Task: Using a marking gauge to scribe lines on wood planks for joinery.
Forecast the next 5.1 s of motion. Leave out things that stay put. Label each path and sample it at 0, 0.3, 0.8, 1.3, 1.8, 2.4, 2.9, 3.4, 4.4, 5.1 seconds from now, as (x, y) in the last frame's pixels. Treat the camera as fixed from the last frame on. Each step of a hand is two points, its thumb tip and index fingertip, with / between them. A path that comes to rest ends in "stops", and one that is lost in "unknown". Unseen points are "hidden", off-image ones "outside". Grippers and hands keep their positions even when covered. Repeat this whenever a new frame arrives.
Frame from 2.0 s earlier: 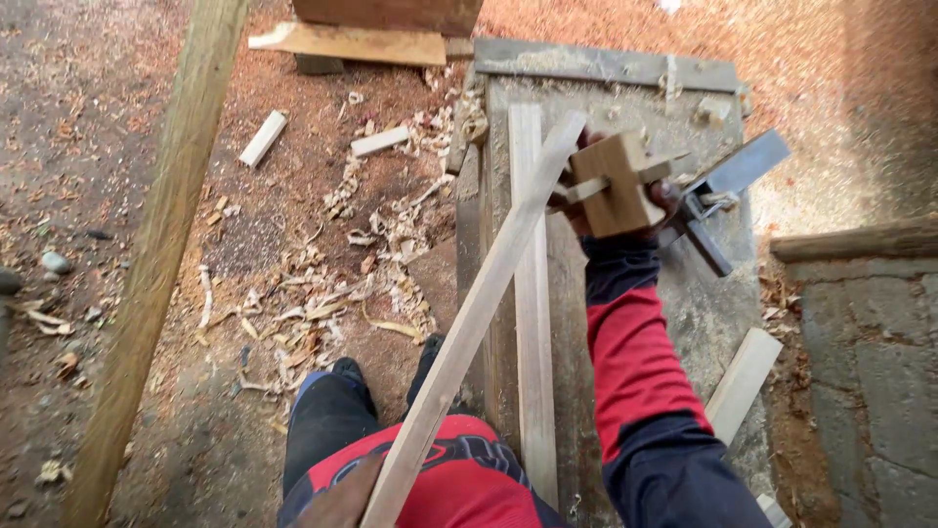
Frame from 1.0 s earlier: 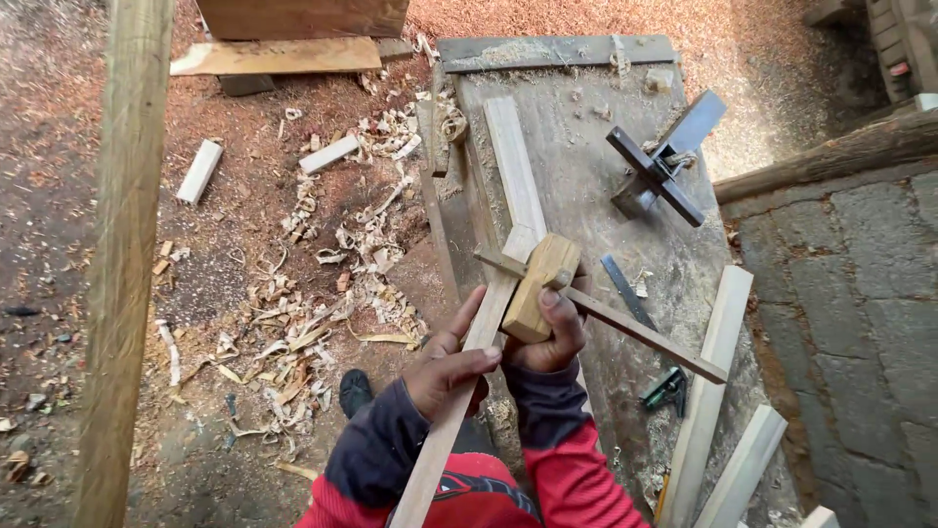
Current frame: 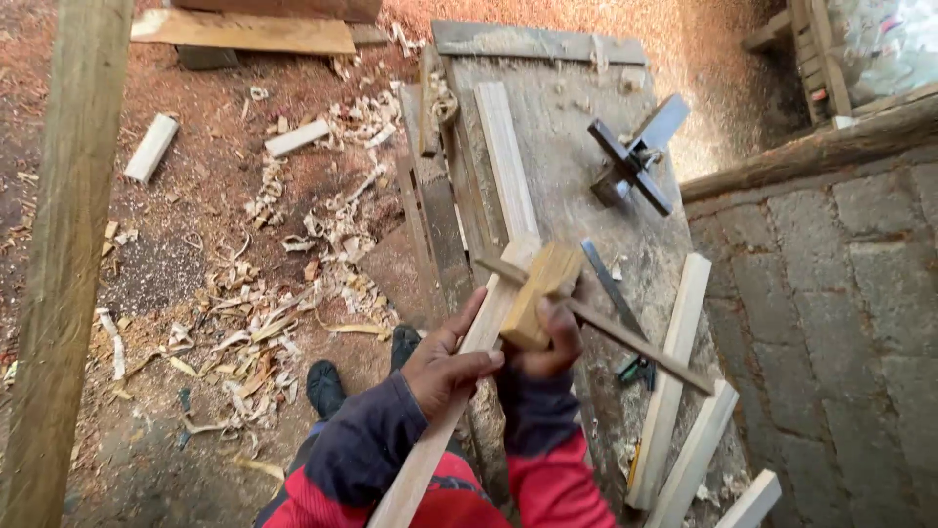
wooden marking gauge: (544, 295) (549, 279) (542, 295) (538, 304) (557, 278) (649, 298) (649, 353) (595, 321) (616, 445) (595, 429)
long pale wood plank: (425, 447) (422, 446) (420, 444) (421, 441) (425, 440) (442, 342) (581, 282) (562, 300) (541, 283) (533, 254)
left hand: (496, 356)/(485, 285) (494, 359)/(484, 286) (493, 358)/(483, 281) (487, 358)/(481, 283) (490, 365)/(483, 286) (503, 335)/(490, 219) (634, 396)/(657, 382) (595, 408)/(604, 397) (523, 337)/(557, 346) (523, 294)/(553, 308)
right hand: (570, 264)/(556, 246) (571, 263)/(563, 241) (514, 292)/(560, 279) (504, 285)/(565, 278) (518, 300)/(566, 280) (703, 309)/(666, 262) (696, 309)/(632, 252) (645, 309)/(564, 276) (650, 468)/(604, 384) (621, 450)/(580, 365)

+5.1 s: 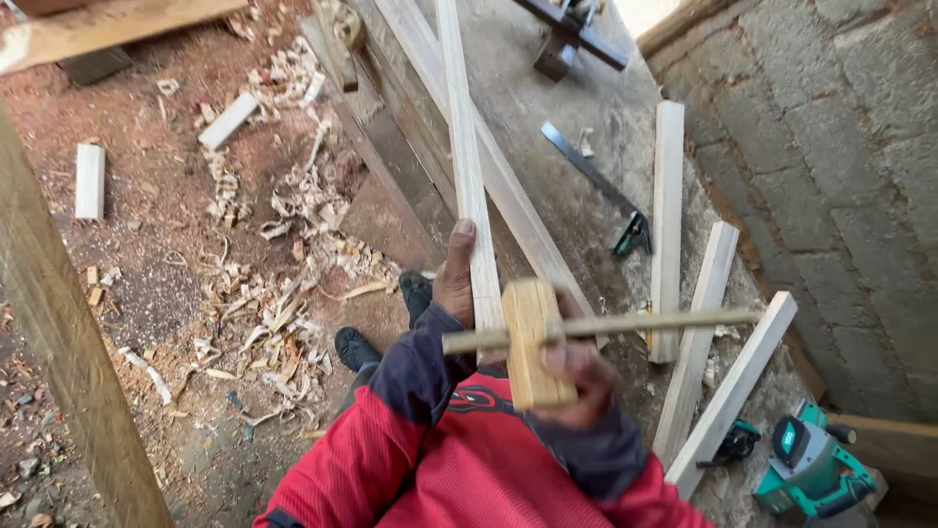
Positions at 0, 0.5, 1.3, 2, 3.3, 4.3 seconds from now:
wooden marking gauge: (538, 342) (550, 350) (540, 321) (556, 336) (500, 201) (508, 149)
long pale wood plank: (469, 183) (484, 191) (474, 184) (493, 193) (427, 304) (434, 326)
left hand: (461, 225)/(507, 235) (479, 233)/(532, 244) (473, 234)/(522, 242) (485, 255)/(523, 272) (463, 446)/(434, 375) (485, 306)/(428, 217)
right hand: (557, 356)/(522, 285) (572, 348)/(543, 284) (561, 349)/(558, 326) (576, 386)/(553, 323) (539, 185)/(475, 165) (516, 166)/(527, 119)

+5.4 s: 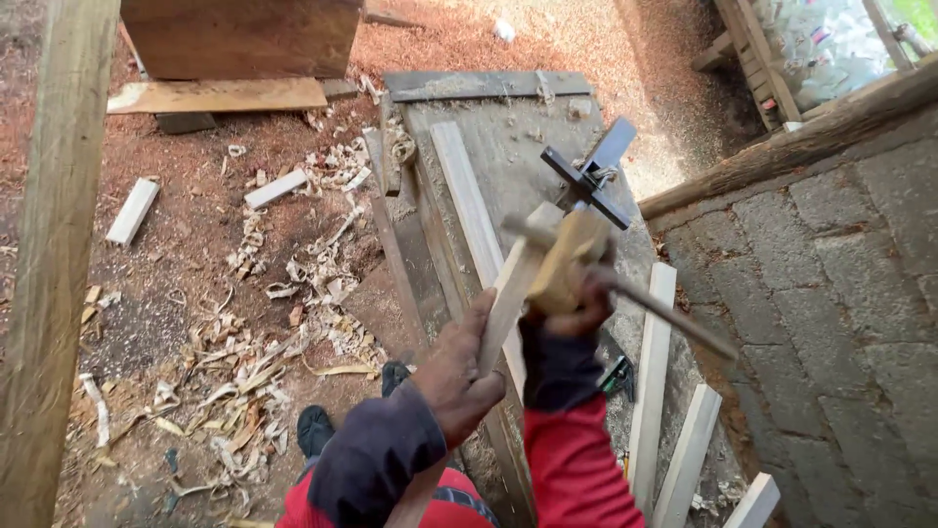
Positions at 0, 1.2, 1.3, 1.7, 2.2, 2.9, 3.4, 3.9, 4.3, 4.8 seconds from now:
wooden marking gauge: (570, 261) (570, 245) (558, 273) (609, 309) (600, 388) outside outside outside outside outside
long pale wood plank: (469, 389) (448, 407) (446, 415) (535, 207) hidden outside (503, 509) (597, 457) (578, 401) (539, 292)
left hand: (496, 375)/(487, 290) (489, 376)/(475, 286) (490, 382)/(476, 292) (480, 286)/(415, 147) (482, 296)/(364, 213) (494, 448)/(467, 437) (495, 477)/(484, 470) (516, 471)/(545, 419) (518, 424)/(524, 386) (505, 364)/(525, 325)
right hand: (567, 280)/(572, 254) (613, 241)/(609, 217) (613, 238)/(609, 214) (662, 313)/(613, 273) (643, 393)/(594, 342) outside/(524, 512) unknown

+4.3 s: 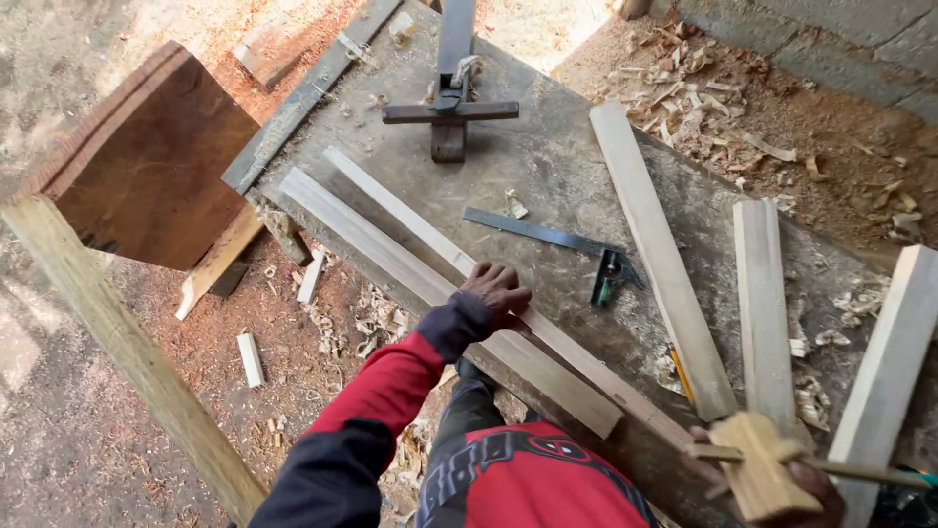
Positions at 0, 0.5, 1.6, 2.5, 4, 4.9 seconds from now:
wooden marking gauge: (762, 465) (693, 430) (684, 455) (714, 445) (643, 373) (651, 398)
long pale wood plank: (501, 295) (452, 247) (424, 233) stops
long pale wood plank: (440, 298) (440, 298) (456, 281) (481, 277) (415, 243) (415, 243)
left hand: (528, 338)/(519, 304) (495, 295)/(496, 253) (314, 169)/(306, 151) (325, 150)/(322, 137) (437, 141)/(431, 143) (358, 199)/(318, 177)
right hand: (796, 467)/(720, 416) (727, 433)/(706, 403) (709, 465)/(701, 439) (741, 445)/(736, 420) (673, 375)/(663, 350) (683, 401)/(659, 370)

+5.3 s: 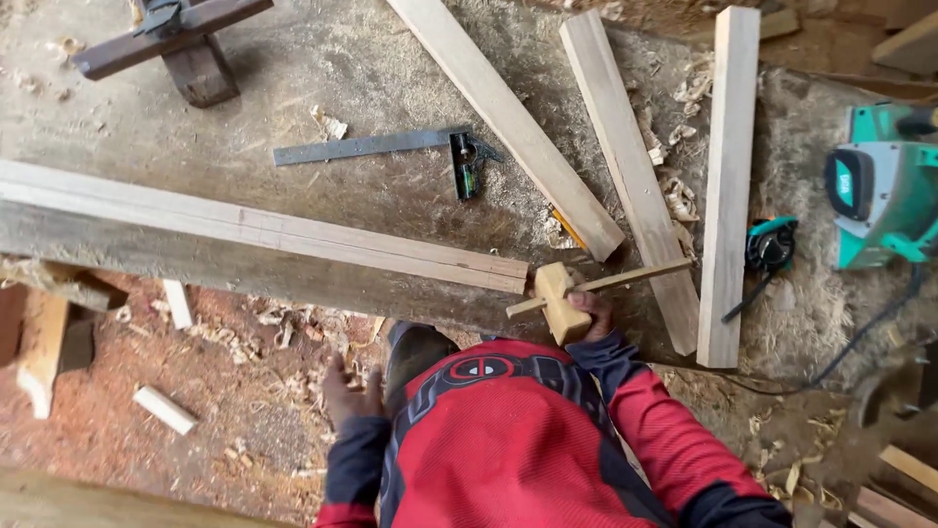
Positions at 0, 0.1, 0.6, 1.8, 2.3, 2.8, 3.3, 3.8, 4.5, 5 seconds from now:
wooden marking gauge: (561, 301) (566, 304) (587, 307) (619, 378) (628, 402) (690, 407) (624, 414) (569, 506) (607, 431) outside
left hand: (379, 369)/(340, 355) (423, 385)/(395, 368) (455, 408)/(434, 392) (387, 284)/(385, 238) (384, 276)/(384, 235) (382, 276)/(387, 237) (385, 265)/(387, 230) (396, 256)/(405, 200) (395, 252)/(418, 204) (391, 251)/(419, 193)
right hand: (579, 297)/(553, 271) (585, 300)/(558, 271) (605, 298)/(576, 278) (653, 388)/(609, 334) (640, 390)/(618, 333) (735, 443)/(680, 357) (654, 420)/(635, 370) outside/(581, 437) (623, 449)/(599, 384) (554, 475)/(564, 390)

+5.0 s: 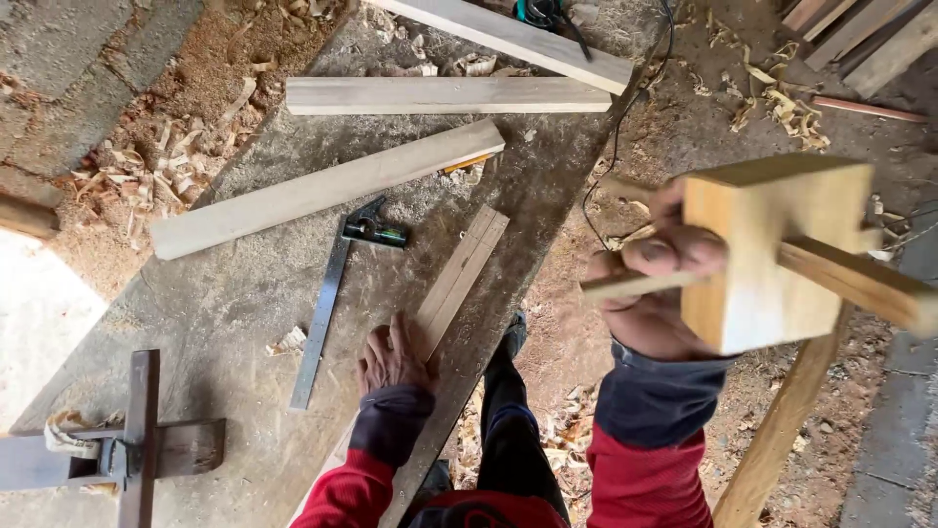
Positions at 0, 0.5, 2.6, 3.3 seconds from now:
wooden marking gauge: (774, 252) (663, 234) (575, 249) (584, 228)
long pale wood plank: (390, 397) (390, 397) (473, 464) (475, 429)
left hand: (437, 354)/(395, 308) (441, 355)/(397, 309) outside/(444, 491) (508, 450)/(500, 356)
right hand: (671, 227)/(594, 195) (642, 215)/(583, 208) (594, 227)/(577, 224) (613, 208)/(606, 204)

